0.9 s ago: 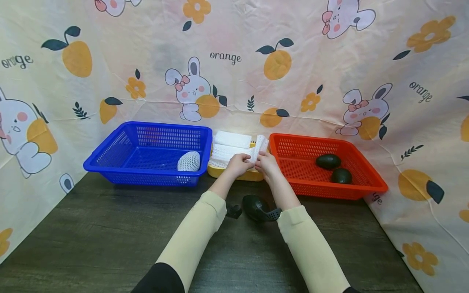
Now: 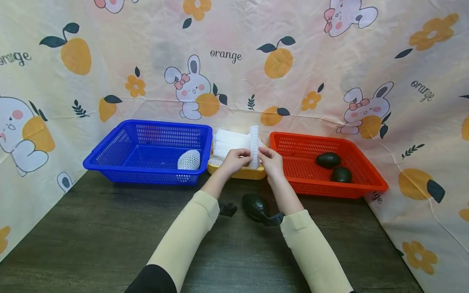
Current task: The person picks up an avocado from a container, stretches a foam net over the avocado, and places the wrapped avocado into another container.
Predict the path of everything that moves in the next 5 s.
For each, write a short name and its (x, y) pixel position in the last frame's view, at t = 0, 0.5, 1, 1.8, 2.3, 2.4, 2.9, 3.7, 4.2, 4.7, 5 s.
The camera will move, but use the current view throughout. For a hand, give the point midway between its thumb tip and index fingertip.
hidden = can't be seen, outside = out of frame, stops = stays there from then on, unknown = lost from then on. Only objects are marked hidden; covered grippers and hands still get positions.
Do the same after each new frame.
white foam net sleeve: (254, 147) (254, 147) (255, 152) (251, 165) (249, 170) (248, 170) (247, 172) (251, 179) (254, 178) (248, 179) (246, 178)
left hand: (253, 156) (250, 155) (247, 158) (243, 168) (241, 173) (241, 174) (237, 176) (239, 177) (246, 175) (243, 177) (232, 174)
right hand: (258, 150) (258, 149) (257, 156) (256, 170) (255, 174) (255, 174) (259, 170) (259, 178) (265, 177) (256, 176) (259, 175)

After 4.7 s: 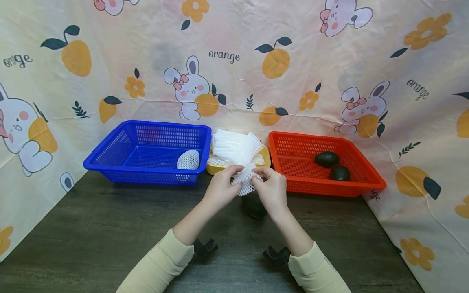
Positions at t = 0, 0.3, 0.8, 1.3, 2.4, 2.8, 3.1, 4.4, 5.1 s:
white foam net sleeve: (246, 177) (244, 177) (244, 172) (244, 173) (248, 180) (246, 182) (245, 181) (241, 177) (232, 173)
left hand: (241, 176) (231, 172) (221, 166) (230, 168) (232, 169) (234, 172) (232, 171) (228, 166) (217, 164)
right hand: (254, 174) (257, 174) (265, 170) (262, 172) (262, 176) (255, 175) stops

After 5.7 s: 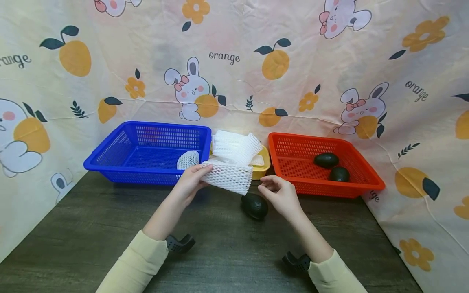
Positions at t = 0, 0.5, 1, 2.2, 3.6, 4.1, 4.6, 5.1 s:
white foam net sleeve: (227, 176) (222, 180) (221, 182) (221, 182) (221, 182) (223, 184) (225, 185) (229, 186)
dark green avocado: (254, 206) (254, 206) (255, 204) (258, 198) (260, 190) (258, 191) (255, 192) (252, 192)
right hand: (259, 185) (254, 195) (253, 200) (257, 198) (261, 188) (259, 190) (257, 191) (253, 192)

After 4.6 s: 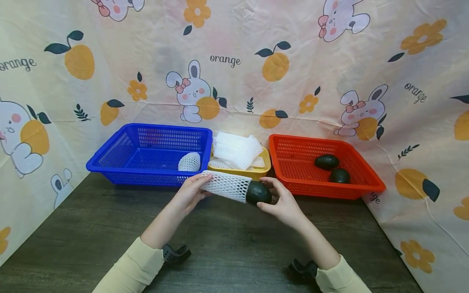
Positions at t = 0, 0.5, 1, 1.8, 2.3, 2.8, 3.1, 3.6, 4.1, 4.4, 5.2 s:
white foam net sleeve: (226, 186) (230, 187) (228, 185) (231, 186) (231, 185) (232, 183) (235, 184) (239, 185) (241, 184) (242, 184) (247, 184)
dark green avocado: (256, 193) (253, 193) (251, 193) (247, 191) (245, 188) (242, 186) (243, 186) (246, 187) stops
left hand: (213, 176) (217, 178) (214, 173) (221, 179) (221, 181) (225, 180) (229, 183) (235, 185) (237, 184) (238, 185) (235, 180)
right hand: (258, 192) (254, 193) (252, 193) (252, 191) (253, 189) (254, 188) (255, 189) (257, 189) (265, 181) (255, 185) (259, 185)

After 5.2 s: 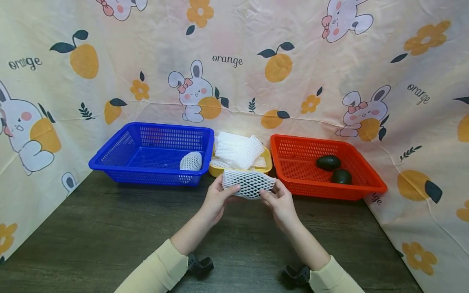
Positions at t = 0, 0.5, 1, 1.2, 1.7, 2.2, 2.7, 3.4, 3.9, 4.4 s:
white foam net sleeve: (248, 184) (249, 184) (247, 185) (246, 185) (246, 187) (245, 188) (246, 190) (239, 190) (234, 186) (234, 184)
dark green avocado: (249, 185) (249, 185) (248, 185) (247, 186) (246, 187) (245, 189) (245, 191) (238, 191) (233, 186) (232, 185)
left hand: (237, 179) (237, 181) (237, 181) (236, 179) (241, 188) (241, 190) (243, 192) (236, 192) (231, 189) (230, 188)
right hand: (261, 185) (261, 185) (262, 184) (261, 185) (258, 186) (257, 187) (255, 188) (250, 187) (248, 184) (247, 183)

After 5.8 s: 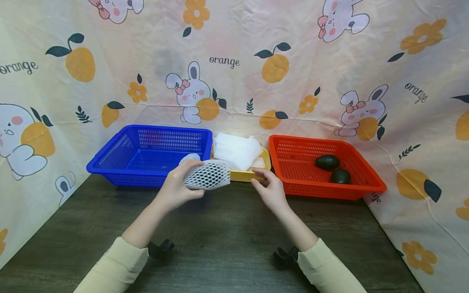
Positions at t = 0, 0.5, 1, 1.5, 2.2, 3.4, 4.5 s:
white foam net sleeve: (208, 175) (194, 169) (182, 161) (174, 151) (169, 149) (172, 160) (172, 164)
dark green avocado: (206, 176) (192, 170) (180, 162) (172, 152) (168, 149) (172, 161) (171, 164)
left hand: (204, 178) (190, 173) (177, 163) (169, 153) (164, 150) (169, 158) (166, 165)

